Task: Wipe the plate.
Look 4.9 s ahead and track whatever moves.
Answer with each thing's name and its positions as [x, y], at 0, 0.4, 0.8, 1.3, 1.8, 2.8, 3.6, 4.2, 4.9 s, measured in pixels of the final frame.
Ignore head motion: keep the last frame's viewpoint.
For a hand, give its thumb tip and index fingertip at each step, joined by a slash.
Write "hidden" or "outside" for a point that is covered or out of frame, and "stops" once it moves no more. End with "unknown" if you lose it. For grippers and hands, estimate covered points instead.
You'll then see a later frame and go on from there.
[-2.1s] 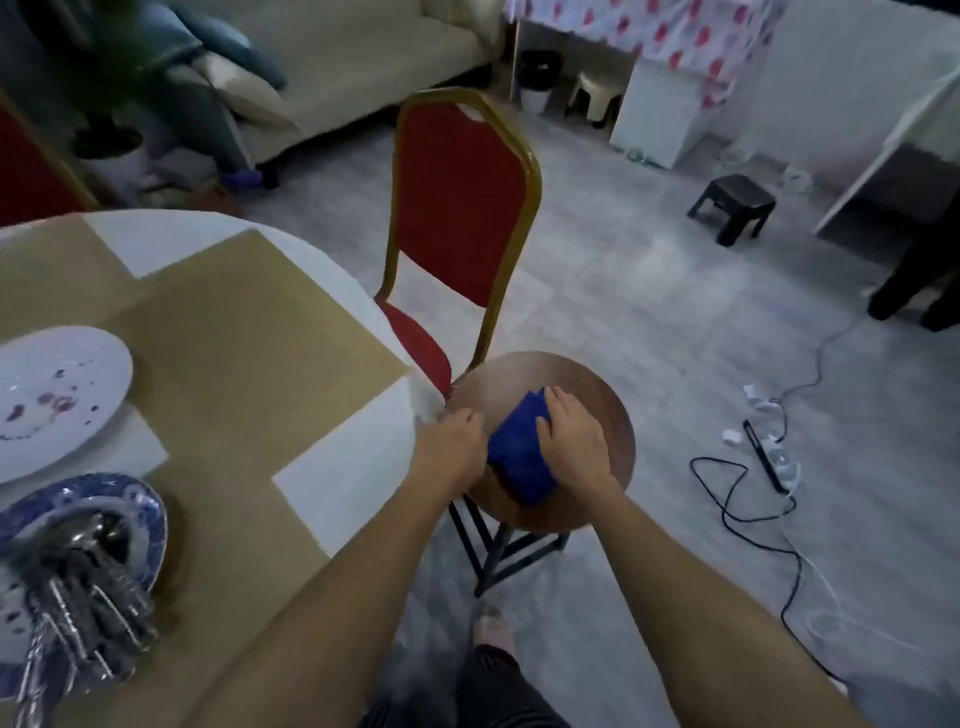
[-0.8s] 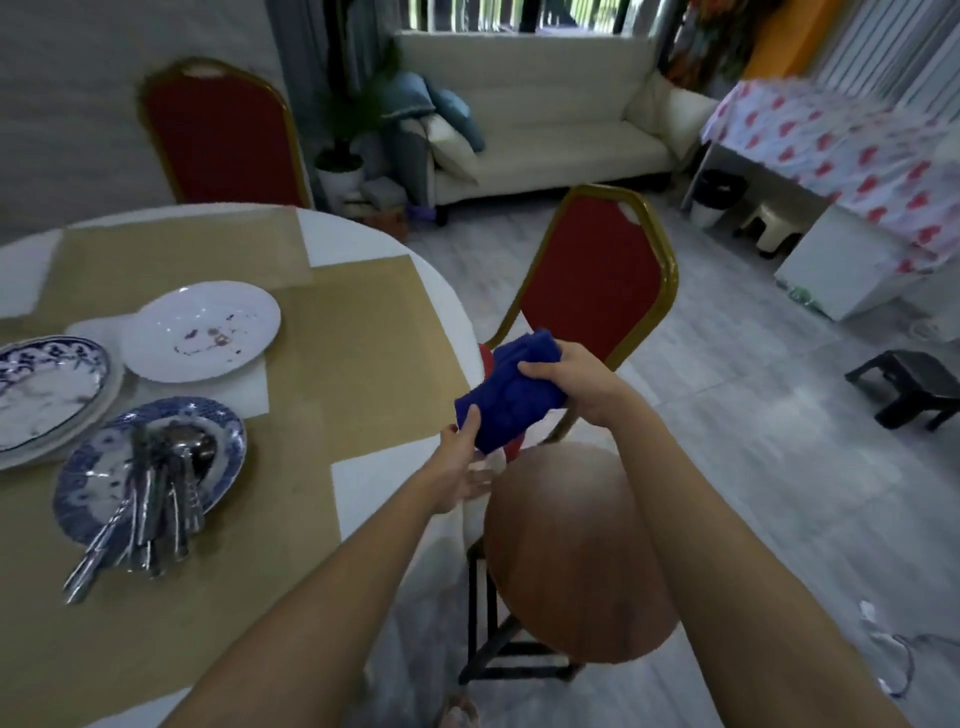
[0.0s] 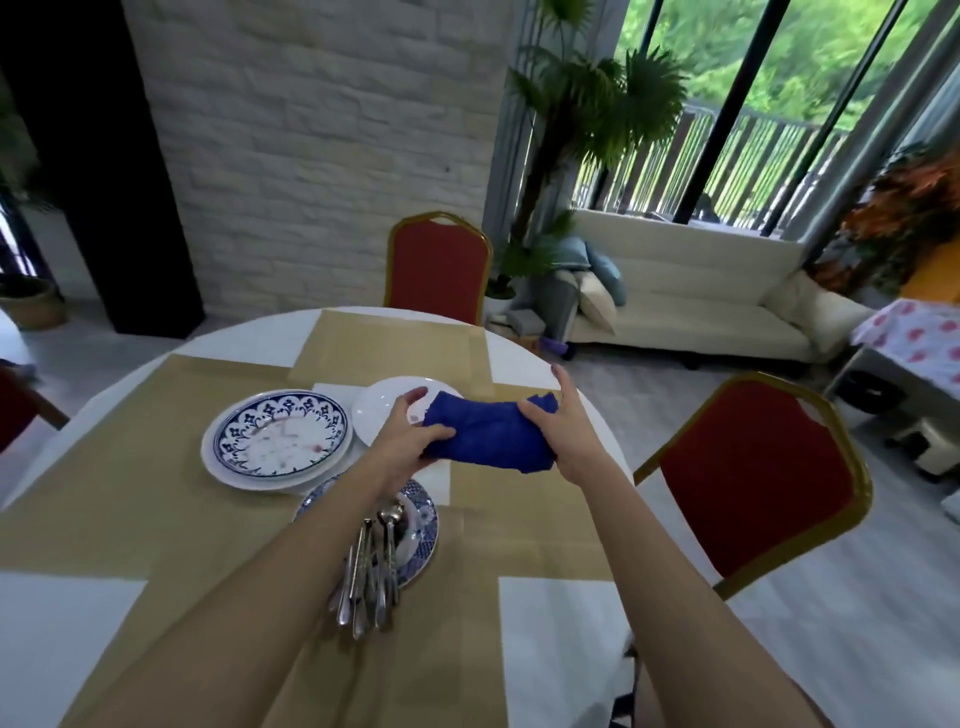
blue cloth: [490, 432] [456, 437] [459, 451] [415, 422] [396, 441] [393, 449] [412, 357] [424, 385] [428, 324]
white plate with navy patterned rim: [281, 435] [281, 435] [281, 435] [281, 435] [281, 435] [281, 439] [433, 385] [410, 366] [443, 377]
left hand: [453, 434]/[433, 392] [431, 427]/[429, 405] [457, 419]/[444, 414] [301, 422]/[293, 411] [252, 466]/[226, 467] [243, 452]/[216, 446] [362, 356]/[358, 322] [339, 330]/[340, 295] [370, 326]/[379, 297]
right hand: [517, 396]/[549, 361] [472, 455]/[477, 443] [449, 454]/[447, 440] [411, 410]/[405, 419] [386, 434]/[388, 431] [383, 440]/[387, 437] [435, 394]/[409, 347] [455, 400]/[421, 374] [449, 350]/[426, 306]

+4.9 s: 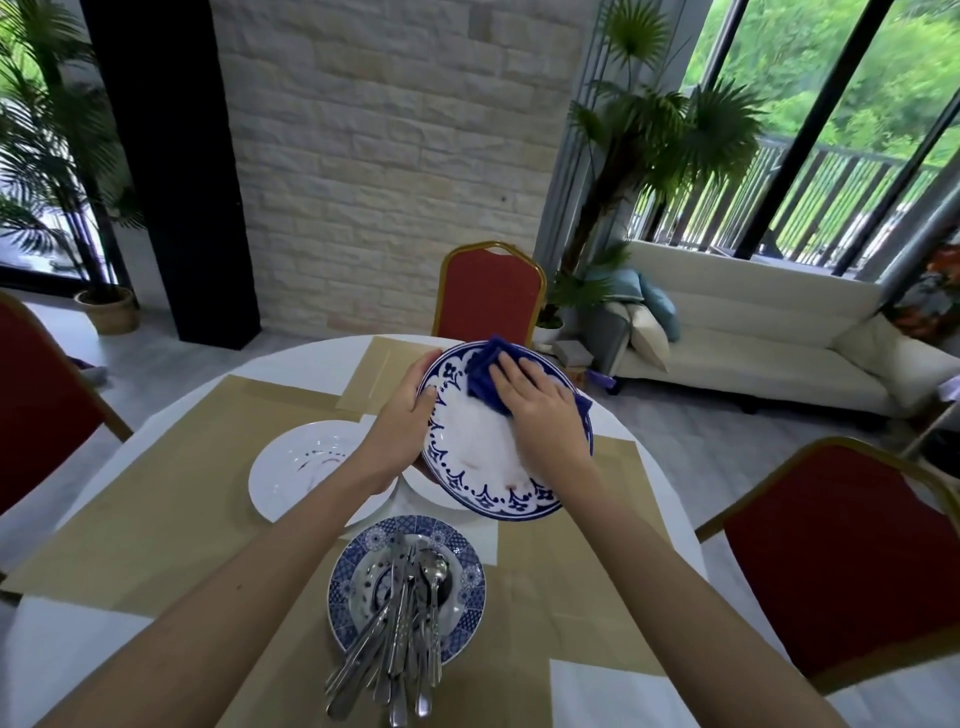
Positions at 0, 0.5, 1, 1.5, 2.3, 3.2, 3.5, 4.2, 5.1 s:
blue cloth: [495, 375] [447, 432] [478, 361] [512, 423] [556, 415] [492, 372] [479, 453] [505, 389] [456, 482]
white plate with navy patterned rim: [504, 431] [459, 373] [509, 417] [466, 403] [477, 396] [505, 431] [462, 401] [501, 446] [465, 434]
left hand: [436, 378]/[448, 347] [395, 359]/[391, 317] [434, 371]/[444, 339] [399, 367]/[403, 333] [425, 404]/[405, 375] [437, 379]/[450, 356] [410, 373]/[402, 343] [439, 382]/[459, 364] [396, 387]/[409, 371]
right hand: [516, 406]/[494, 356] [491, 470]/[448, 433] [500, 389]/[476, 346] [537, 440]/[522, 407] [548, 405]/[545, 397] [520, 421]/[491, 371] [515, 462]/[479, 438] [524, 434]/[504, 376] [498, 483]/[445, 475]

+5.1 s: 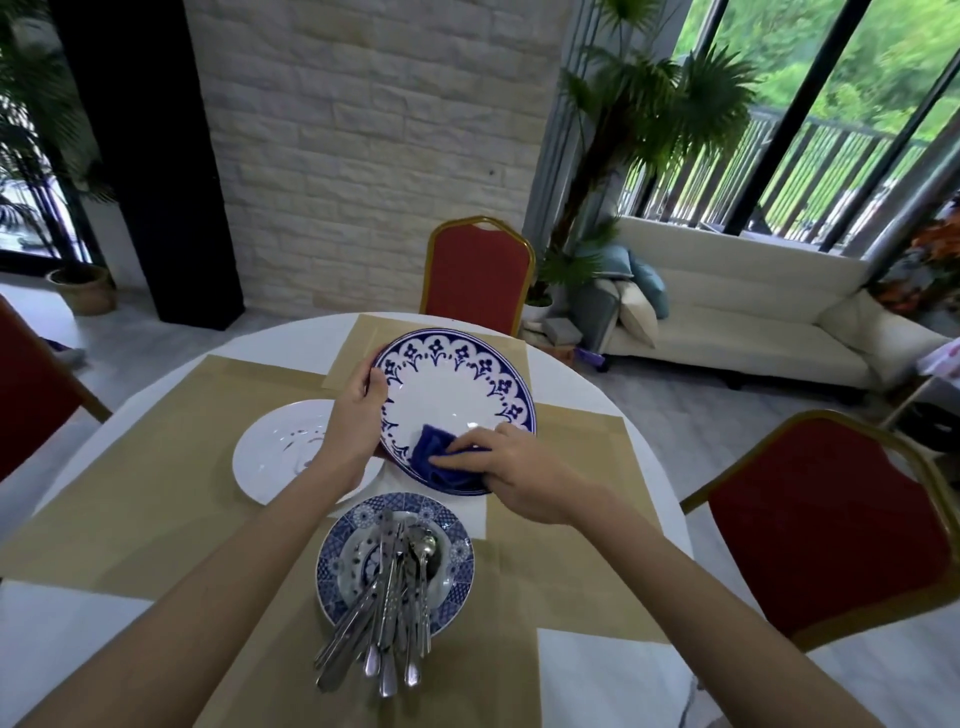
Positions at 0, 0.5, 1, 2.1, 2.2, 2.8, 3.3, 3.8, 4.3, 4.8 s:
blue cloth: [442, 458] [496, 418] [580, 317] [506, 383] [489, 365] [472, 307] [535, 387] [578, 412] [577, 416] [650, 525]
white plate with navy patterned rim: [451, 410] [458, 401] [496, 387] [478, 393] [481, 397] [477, 403] [471, 368] [491, 377] [525, 433] [570, 508]
left hand: [379, 363]/[392, 347] [399, 381]/[409, 375] [441, 338]/[466, 333] [416, 343]/[450, 341] [419, 347]/[455, 346] [420, 337]/[462, 336] [410, 329]/[445, 325] [409, 337]/[448, 335] [475, 355]/[503, 434] [516, 500]/[525, 497]
right hand: [485, 458]/[431, 452] [494, 444]/[487, 427] [568, 316]/[560, 297] [501, 416]/[509, 371] [492, 403]/[489, 358] [493, 329]/[475, 297] [532, 403]/[538, 360] [584, 372]/[572, 368] [534, 428]/[548, 395] [638, 521]/[634, 513]

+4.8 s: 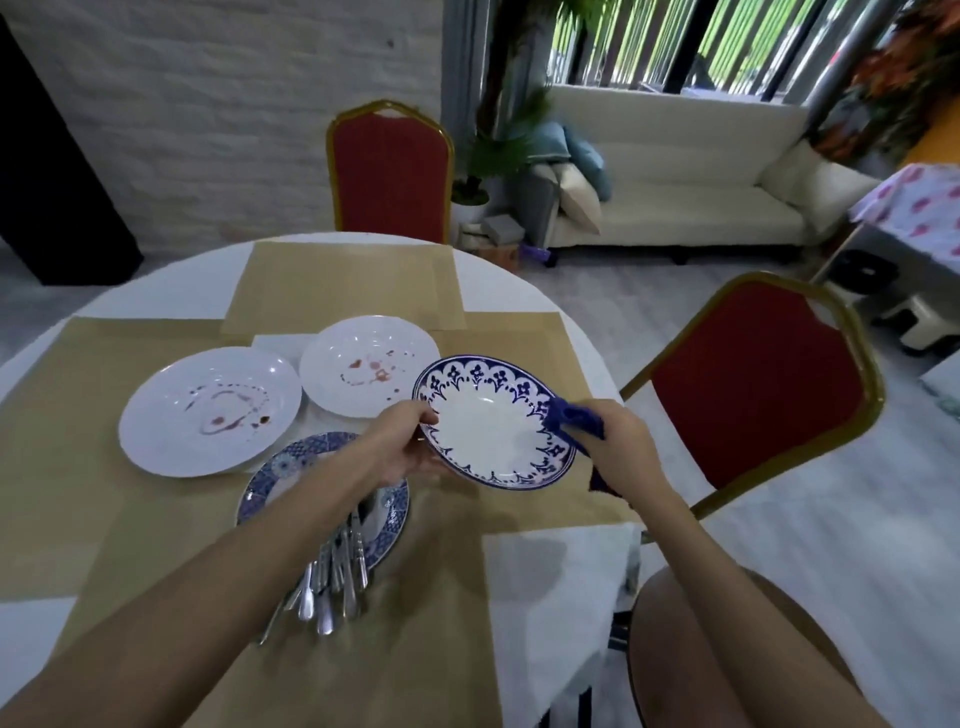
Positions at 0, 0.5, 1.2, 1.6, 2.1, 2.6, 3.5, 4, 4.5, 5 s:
blue cloth: [574, 425] [573, 465] [553, 444] [485, 405] [444, 361] [461, 355] [324, 291] [343, 298] [350, 308] [427, 192]
white plate with navy patterned rim: [494, 422] [501, 439] [493, 448] stops
plain white plate: [369, 365] [369, 365] [369, 365] [369, 365] [370, 365] [388, 335] [370, 271] [354, 249] [360, 252] [431, 291]
left hand: [434, 425]/[445, 419] [452, 449]/[464, 441] [446, 435]/[432, 425] [331, 413]/[335, 415] [346, 397]/[325, 379] [349, 366]/[341, 332] [252, 247]/[256, 202] [230, 225]/[227, 172] [243, 227]/[241, 172] [313, 240]/[320, 190]
right hand: [562, 423]/[559, 415] [563, 434]/[562, 440] [558, 406]/[559, 412] [484, 388]/[485, 396] [443, 345]/[446, 356] [463, 337]/[465, 343] [339, 312]/[307, 269] [388, 325]/[331, 303] [402, 339]/[339, 309] [445, 227]/[414, 145]

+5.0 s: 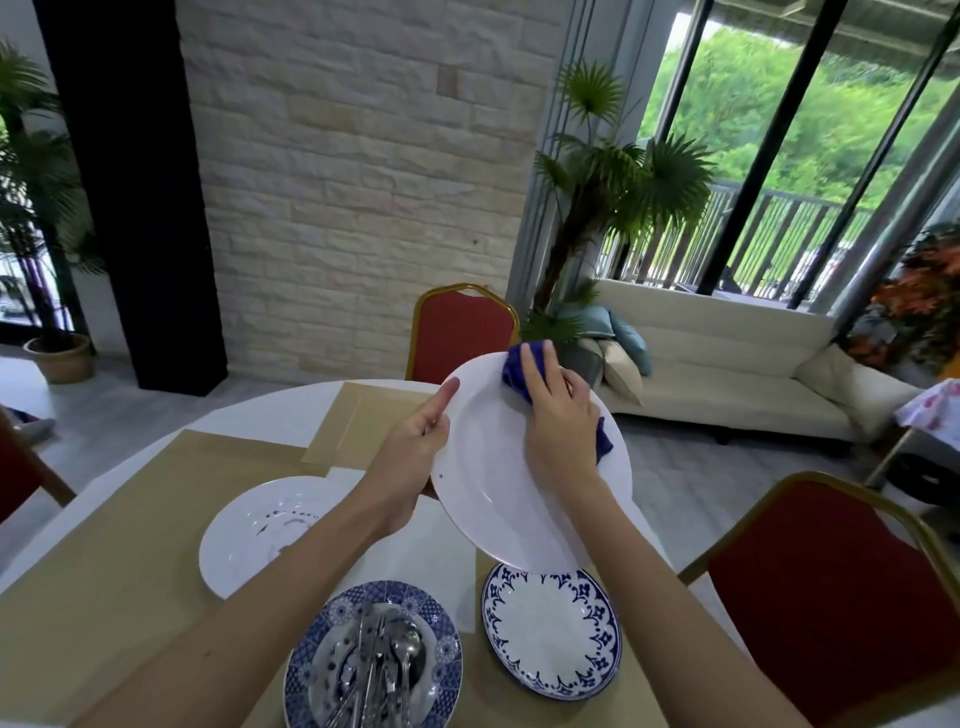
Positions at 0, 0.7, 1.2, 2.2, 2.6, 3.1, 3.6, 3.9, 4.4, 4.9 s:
blue cloth: [533, 378] [549, 390] [491, 459] [552, 417] [517, 376] [558, 410] [506, 398] [455, 485] [574, 425] [507, 370]
plain white plate: [530, 461] [499, 440] [449, 399] [470, 438] [527, 479] [492, 445] [497, 460] [458, 441] [492, 434] [510, 449]
left hand: [447, 410]/[458, 373] [418, 399]/[425, 358] [378, 384]/[377, 339] [387, 411]/[377, 368] [440, 422]/[440, 377] [418, 396]/[416, 349] [417, 406]/[423, 361] [389, 398]/[390, 350] [429, 358]/[440, 388] [465, 387]/[485, 357]
right hand: [542, 406]/[528, 344] [554, 417]/[558, 363] [529, 506]/[497, 441] [561, 433]/[568, 409] [518, 407]/[517, 350] [547, 462]/[557, 405] [516, 442]/[503, 389] [455, 502]/[461, 453] [535, 433]/[541, 400] [514, 392]/[507, 355]

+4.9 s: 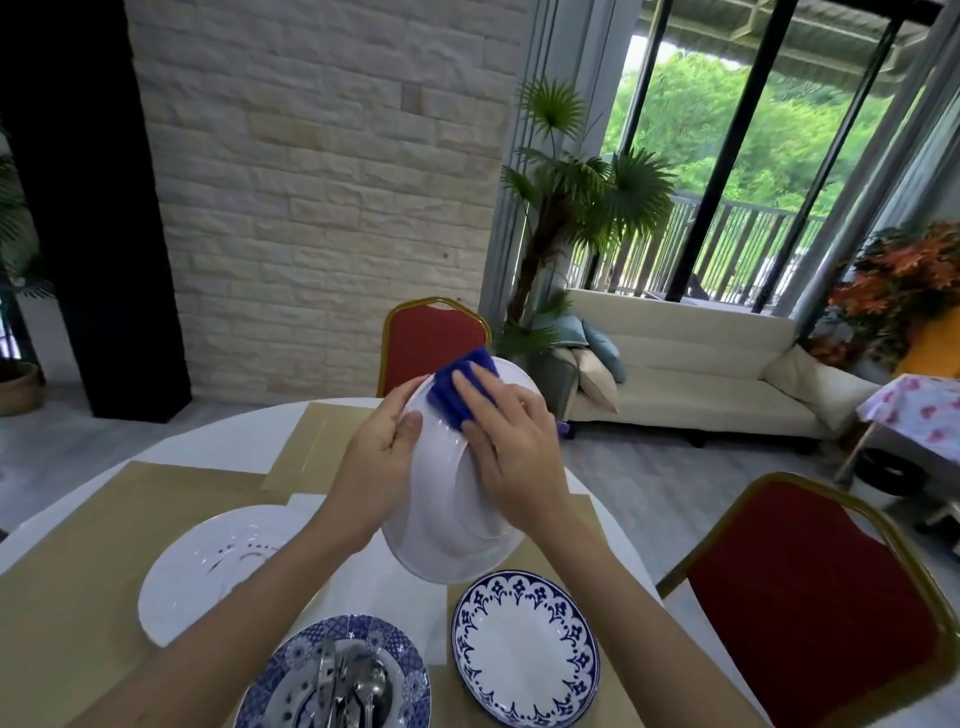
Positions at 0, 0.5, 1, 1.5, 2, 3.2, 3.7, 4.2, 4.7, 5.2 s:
blue cloth: [462, 387] [523, 424] [529, 418] [552, 435] [475, 462] [481, 556] [368, 544] [308, 570] [377, 484] [335, 495]
plain white plate: [466, 471] [449, 458] [447, 413] [460, 404] [421, 461] [414, 523] [420, 526] [420, 526] [420, 526] hidden
plain white plate: [226, 575] [226, 575] [226, 575] [226, 575] [226, 575] [226, 575] [226, 575] [240, 574] [267, 487] [353, 475]
left hand: [417, 408]/[437, 374] [382, 396]/[405, 359] [363, 385]/[373, 341] [357, 390]/[365, 344] [366, 370]/[390, 433] [379, 551]/[376, 550] [194, 605]/[161, 578] [183, 609]/[145, 588] [179, 492]/[172, 455] [250, 451]/[243, 412]
right hand: [470, 411]/[462, 371] [529, 412]/[531, 386] [529, 419]/[539, 387] [552, 406]/[567, 385] [465, 474]/[457, 466] [483, 528]/[478, 529] [354, 535]/[362, 533] [319, 560]/[310, 552] [366, 459]/[356, 454] [330, 519]/[315, 476]

